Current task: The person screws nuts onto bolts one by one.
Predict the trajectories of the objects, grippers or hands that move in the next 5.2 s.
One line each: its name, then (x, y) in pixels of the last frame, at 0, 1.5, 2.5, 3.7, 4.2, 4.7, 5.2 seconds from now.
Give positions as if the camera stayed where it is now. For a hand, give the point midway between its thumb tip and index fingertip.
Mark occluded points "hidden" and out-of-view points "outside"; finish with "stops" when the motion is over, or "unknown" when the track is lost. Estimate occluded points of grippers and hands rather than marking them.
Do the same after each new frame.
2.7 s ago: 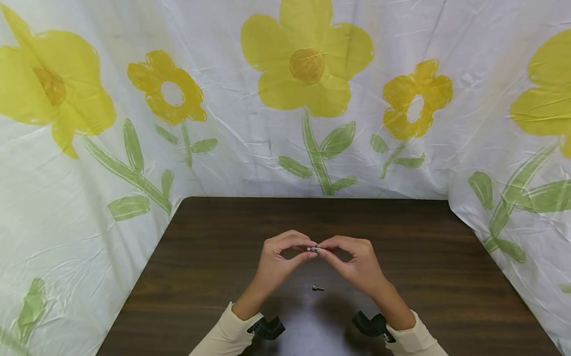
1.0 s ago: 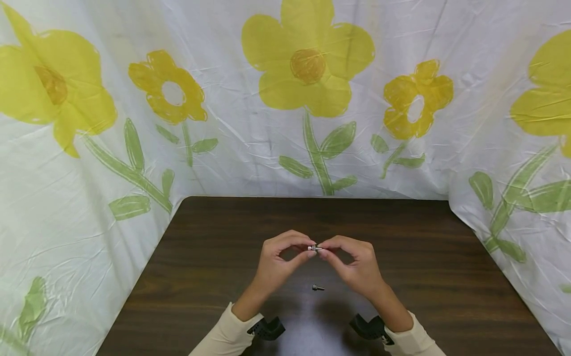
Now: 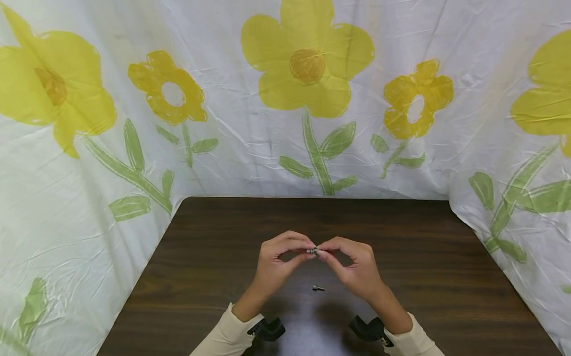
left hand: (311, 253) (311, 253) (310, 252) (309, 248) (311, 253) (306, 252) (303, 240)

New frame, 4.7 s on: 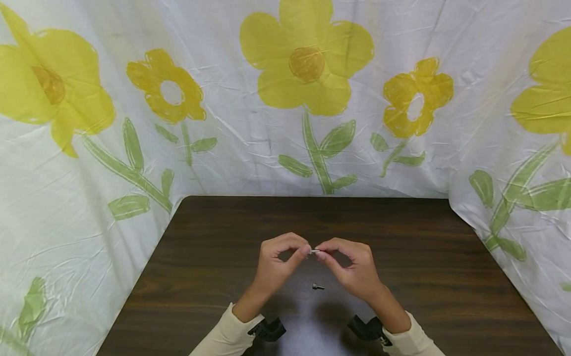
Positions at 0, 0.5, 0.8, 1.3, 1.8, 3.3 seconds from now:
silver metal bolt: (314, 250) (314, 247) (315, 247) (313, 242) (313, 238) (315, 255)
small silver nut: (310, 250) (312, 247) (312, 247) (311, 242) (311, 238) (313, 255)
left hand: (306, 251) (303, 239) (308, 248) (307, 244) (307, 239) (308, 253)
right hand: (314, 254) (316, 251) (316, 251) (313, 246) (313, 241) (315, 257)

